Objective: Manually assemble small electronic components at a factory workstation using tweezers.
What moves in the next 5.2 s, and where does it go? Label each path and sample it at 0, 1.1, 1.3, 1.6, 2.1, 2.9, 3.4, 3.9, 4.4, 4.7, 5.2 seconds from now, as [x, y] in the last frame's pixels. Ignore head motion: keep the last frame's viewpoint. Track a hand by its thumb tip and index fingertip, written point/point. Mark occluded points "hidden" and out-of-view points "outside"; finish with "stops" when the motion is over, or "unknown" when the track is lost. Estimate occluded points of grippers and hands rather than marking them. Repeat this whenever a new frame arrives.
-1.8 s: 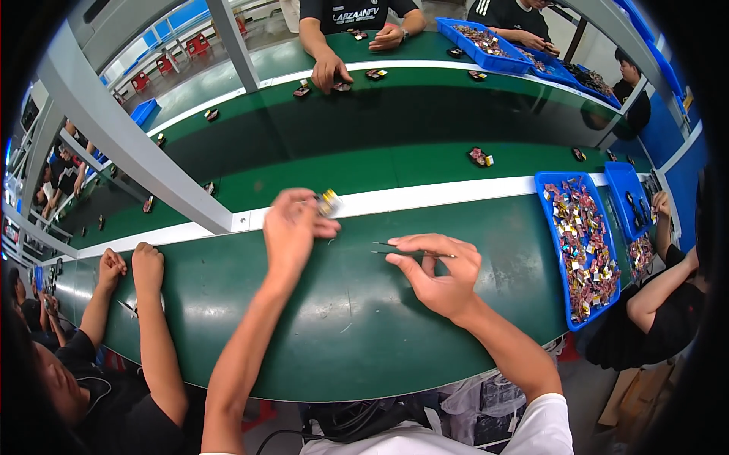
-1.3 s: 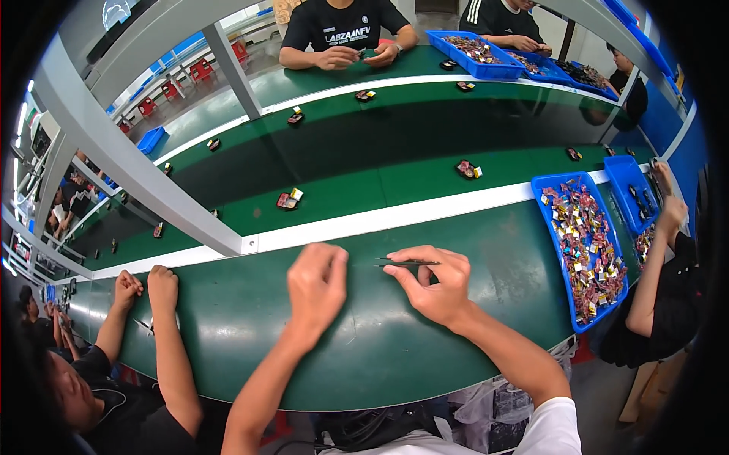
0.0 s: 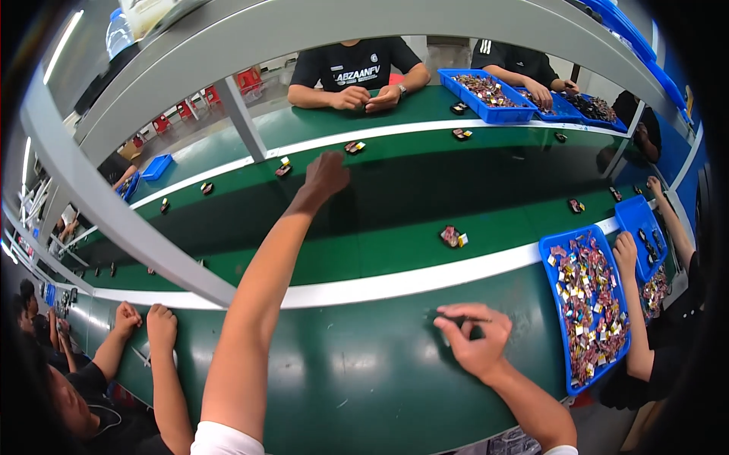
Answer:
black tweezers: [458, 318] [453, 320] [455, 320] [453, 316] [415, 331] [408, 347] [410, 338] [413, 349] [411, 353] stops
small black module with battery: [354, 148] [354, 148] [352, 148] [350, 187] [344, 371] [347, 361] [356, 361] stops
left hand: [344, 170]/[341, 165] [333, 154]/[324, 156] [331, 153]/[325, 155] [333, 181]/[334, 186] [356, 343]/[358, 337] [357, 349]/[359, 337] [362, 354]/[362, 339] [360, 348]/[372, 334] stops
right hand: [440, 319]/[450, 314] [439, 326]/[448, 319] [437, 324]/[446, 315] [440, 320]/[463, 337] [392, 344]/[402, 333] [386, 354]/[395, 345] [393, 348]/[399, 340] [391, 355]/[399, 349] stops

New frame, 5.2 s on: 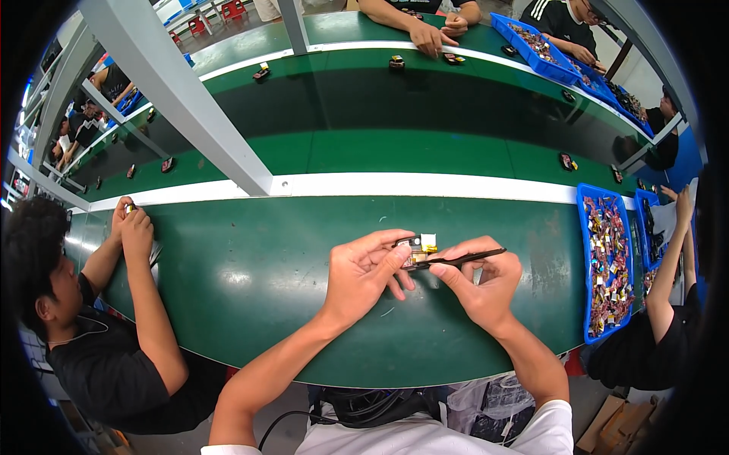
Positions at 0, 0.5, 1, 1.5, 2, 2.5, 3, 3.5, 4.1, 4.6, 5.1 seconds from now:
black tweezers: [461, 259] [458, 273] [447, 282] [443, 282] [439, 250] [451, 240] [455, 250] [451, 258] [452, 266] [451, 267] [448, 270]
small black module with battery: [417, 251] [419, 253] [418, 255] [415, 257] [391, 226] [358, 140] stops
left hand: [403, 249]/[413, 235] [405, 246]/[412, 236] [405, 253]/[409, 241] [404, 254]/[405, 244] [365, 223]/[364, 213] [345, 139]/[331, 130] [418, 268]/[420, 260] [411, 269]/[410, 268] [412, 272]/[415, 269] [410, 270]/[416, 264] [410, 269]/[415, 263]
right hand: [437, 263]/[448, 256] [433, 272]/[441, 268] [428, 277]/[431, 279] [425, 278]/[427, 277] [422, 255]/[434, 247] [432, 242]/[442, 240] [437, 253]/[445, 249] [430, 263]/[441, 258] [432, 269]/[444, 266] stops

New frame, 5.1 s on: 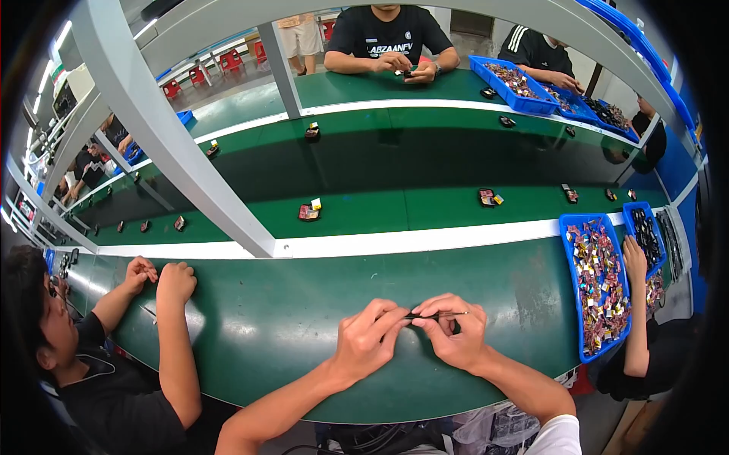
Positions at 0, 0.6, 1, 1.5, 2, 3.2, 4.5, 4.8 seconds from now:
black tweezers: [435, 316] [432, 319] [433, 319] [428, 309] [434, 301] [505, 291] [445, 291] [447, 294]
small black module with battery: [568, 195] [568, 195] [568, 195] [568, 195] [568, 195] [542, 193] [393, 299] [396, 296]
left hand: [400, 318]/[404, 312] [400, 316]/[403, 307] [400, 315]/[403, 308] [390, 310]/[393, 296] [388, 225]/[391, 254] [538, 201]/[527, 200] [388, 294]/[390, 285] [391, 294]/[391, 286]
right hand: [418, 317]/[426, 313] [417, 319]/[423, 316] [417, 319]/[425, 315] [420, 309]/[429, 304] [418, 302]/[428, 294] [494, 276]/[503, 274] [424, 299]/[434, 289] [425, 300]/[436, 291]

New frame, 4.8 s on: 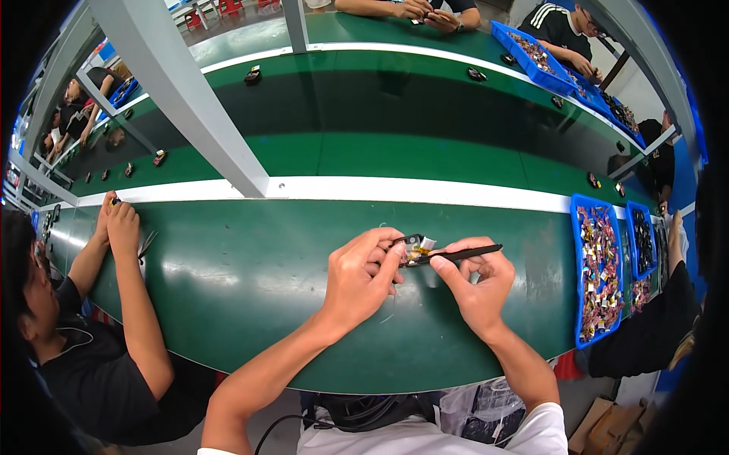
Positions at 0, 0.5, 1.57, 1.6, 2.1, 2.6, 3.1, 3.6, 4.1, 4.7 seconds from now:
black tweezers: [462, 254] [460, 249] [463, 261] [463, 262] [461, 261] [458, 275] [456, 278] [456, 276] [458, 283] [446, 301]
small black module with battery: [415, 250] [417, 250] [420, 258] [420, 259] [417, 261] [418, 260] [420, 261] [420, 260] [418, 259] [415, 266]
left hand: [402, 247]/[402, 238] [403, 253]/[402, 241] [404, 250]/[415, 245] [404, 250]/[415, 244] [402, 252]/[412, 245] [403, 254]/[411, 244] [405, 256]/[411, 246] [403, 256]/[410, 242] [409, 261]/[414, 243] [408, 262]/[409, 250]
right hand: [438, 258]/[450, 249] [438, 255]/[447, 246] [436, 266]/[449, 260] [436, 266]/[449, 260] [433, 268]/[445, 261] [431, 276]/[443, 271] [430, 280]/[439, 275] [430, 278]/[443, 272] [433, 279]/[439, 279] [432, 293]/[427, 292]

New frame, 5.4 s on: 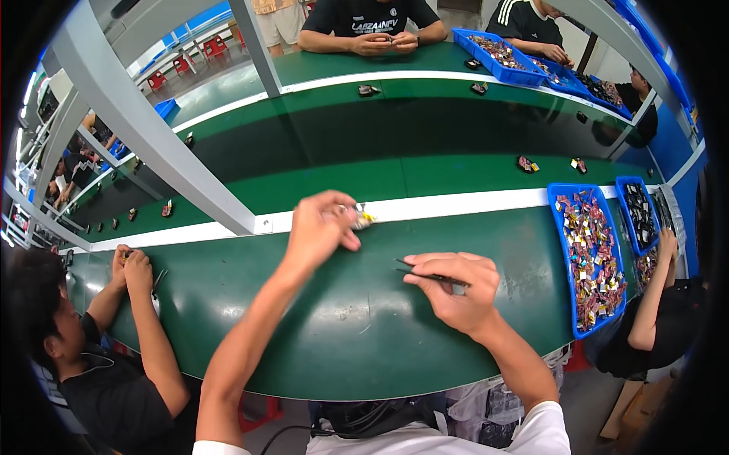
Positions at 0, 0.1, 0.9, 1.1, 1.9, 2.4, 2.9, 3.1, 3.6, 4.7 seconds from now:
black tweezers: [433, 276] [443, 264] [490, 308] [486, 294] [472, 270] [436, 259] [431, 260] [430, 261] [433, 258] [436, 260]
small black module with battery: [359, 216] [346, 180] hidden hidden [278, 180] stops
small black module with battery: [368, 90] [368, 90] [368, 90] [385, 83] [389, 188] [374, 270] [383, 271] [383, 271] [391, 273] [387, 268]
left hand: [351, 212]/[353, 207] [335, 178]/[337, 175] [346, 84]/[347, 82] [348, 91]/[350, 88] [373, 189]/[364, 188] [377, 265]/[379, 259] [381, 270]/[380, 261] [380, 270]/[381, 260] [384, 275]/[386, 261] [380, 267]/[387, 256]
right hand: [410, 276]/[418, 274] [424, 265]/[435, 261] [474, 292]/[474, 287] [482, 291]/[479, 284] [452, 281]/[465, 274] [411, 268]/[421, 256] [410, 271]/[420, 261] [408, 271]/[418, 262] [415, 270]/[421, 260] [416, 270]/[425, 260]

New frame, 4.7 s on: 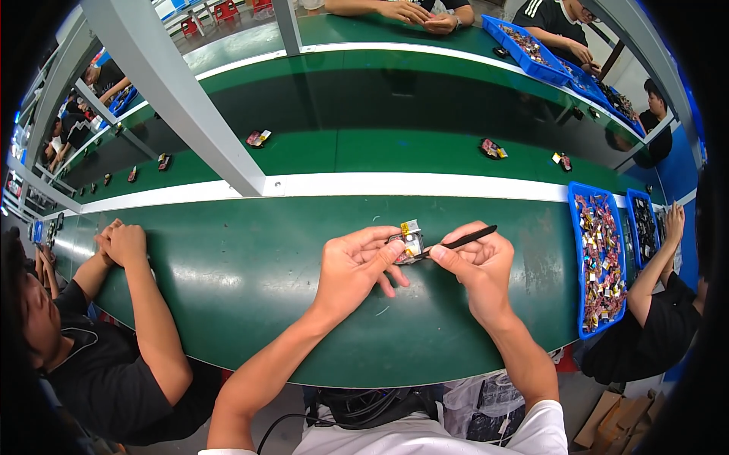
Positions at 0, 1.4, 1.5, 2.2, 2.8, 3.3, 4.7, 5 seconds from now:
black tweezers: [459, 241] [453, 246] [453, 246] [451, 262] [460, 277] [455, 283] [451, 244] [436, 264]
small black module with battery: [408, 243] [410, 250] [410, 251] [407, 249] [409, 256] [411, 259] [340, 86] [340, 75]
left hand: [397, 242]/[403, 231] [400, 247]/[406, 235] [400, 249]/[407, 238] [395, 244]/[403, 235] [393, 254]/[403, 237] [394, 257]/[405, 240] [338, 82]/[336, 85] [342, 67]/[335, 76]
right hand: [436, 249]/[446, 239] [429, 253]/[438, 245] [428, 254]/[437, 246] [424, 265]/[435, 259] [425, 278]/[442, 275] [425, 283]/[439, 280] [430, 244]/[442, 238] [424, 259]/[433, 256]

